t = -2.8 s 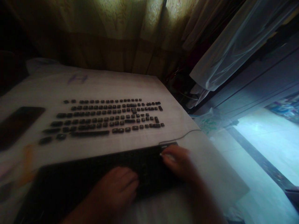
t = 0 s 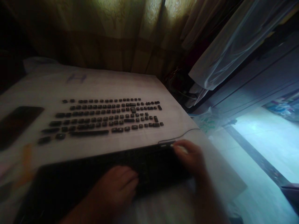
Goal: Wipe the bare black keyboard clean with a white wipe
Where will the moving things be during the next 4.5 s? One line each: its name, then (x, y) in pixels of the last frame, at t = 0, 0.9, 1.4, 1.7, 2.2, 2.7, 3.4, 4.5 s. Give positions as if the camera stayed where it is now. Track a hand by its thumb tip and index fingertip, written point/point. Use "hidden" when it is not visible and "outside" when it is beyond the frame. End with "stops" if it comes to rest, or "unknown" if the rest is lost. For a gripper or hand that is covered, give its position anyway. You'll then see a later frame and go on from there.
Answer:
small folded white wipe: (182, 149) (172, 154) (172, 155) (172, 155) (172, 155) (181, 150) (174, 146) (171, 154)
left hand: (133, 184)/(139, 182) (134, 184)/(140, 182) (134, 185)/(140, 182) (133, 184)/(140, 181) (133, 185)/(140, 182) (132, 184)/(140, 182) (123, 186)/(132, 183) (123, 184)/(133, 182)
right hand: (176, 146)/(173, 147) (169, 153)/(165, 154) (169, 153)/(165, 154) (169, 154)/(164, 155) (169, 153)/(165, 154) (176, 148)/(174, 149) (173, 145)/(172, 148) (168, 152)/(164, 153)

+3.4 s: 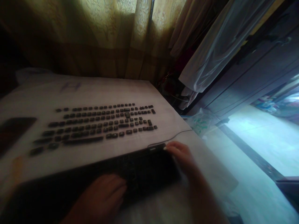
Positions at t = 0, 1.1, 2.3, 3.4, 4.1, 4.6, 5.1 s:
small folded white wipe: (167, 149) (166, 157) (165, 156) (168, 154) (168, 155) (181, 149) (175, 151)
right hand: (166, 147)/(166, 150) (162, 155)/(159, 156) (161, 154)/(158, 154) (165, 153)/(161, 153) (165, 154)/(161, 154) (176, 146)/(173, 147) (171, 150)/(167, 151)

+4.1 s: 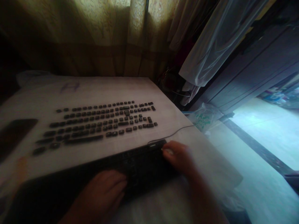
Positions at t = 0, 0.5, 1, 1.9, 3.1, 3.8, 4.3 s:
small folded white wipe: (168, 151) (181, 145) (175, 147) (172, 150) (179, 146) (175, 156) (173, 157)
right hand: (166, 151)/(162, 151) (176, 142)/(174, 144) (171, 147)/(168, 147) (169, 149)/(165, 148) (173, 144)/(170, 147) (170, 154)/(166, 155) (169, 154)/(166, 156)

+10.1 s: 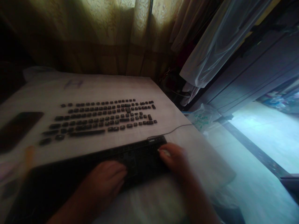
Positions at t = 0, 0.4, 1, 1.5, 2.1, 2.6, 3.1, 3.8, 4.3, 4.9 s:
small folded white wipe: (166, 153) (166, 152) (161, 154) (162, 155) (162, 155) (162, 156) (161, 155) (161, 156) (158, 157) (156, 157)
right hand: (162, 150)/(159, 151) (162, 149)/(160, 151) (159, 151)/(155, 153) (158, 152)/(156, 154) (158, 152)/(156, 153) (158, 153)/(157, 154) (159, 151)/(156, 155) (157, 151)/(154, 155) (155, 153)/(151, 156) (154, 152)/(151, 156)

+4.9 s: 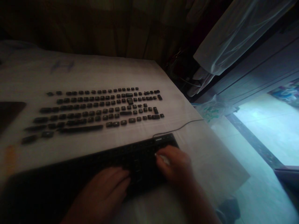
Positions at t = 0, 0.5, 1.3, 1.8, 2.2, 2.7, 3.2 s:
small folded white wipe: (164, 159) (164, 159) (172, 157) (161, 162) (159, 161) stops
left hand: (121, 189)/(129, 180) (121, 190)/(128, 181) (123, 194)/(129, 180) (120, 201)/(130, 180) (116, 203)/(126, 181) (114, 206)/(124, 183) (115, 204)/(124, 183)
right hand: (161, 154)/(157, 158) (161, 153)/(157, 158) (167, 151)/(163, 155) (157, 157)/(153, 160) (155, 155)/(152, 159) stops

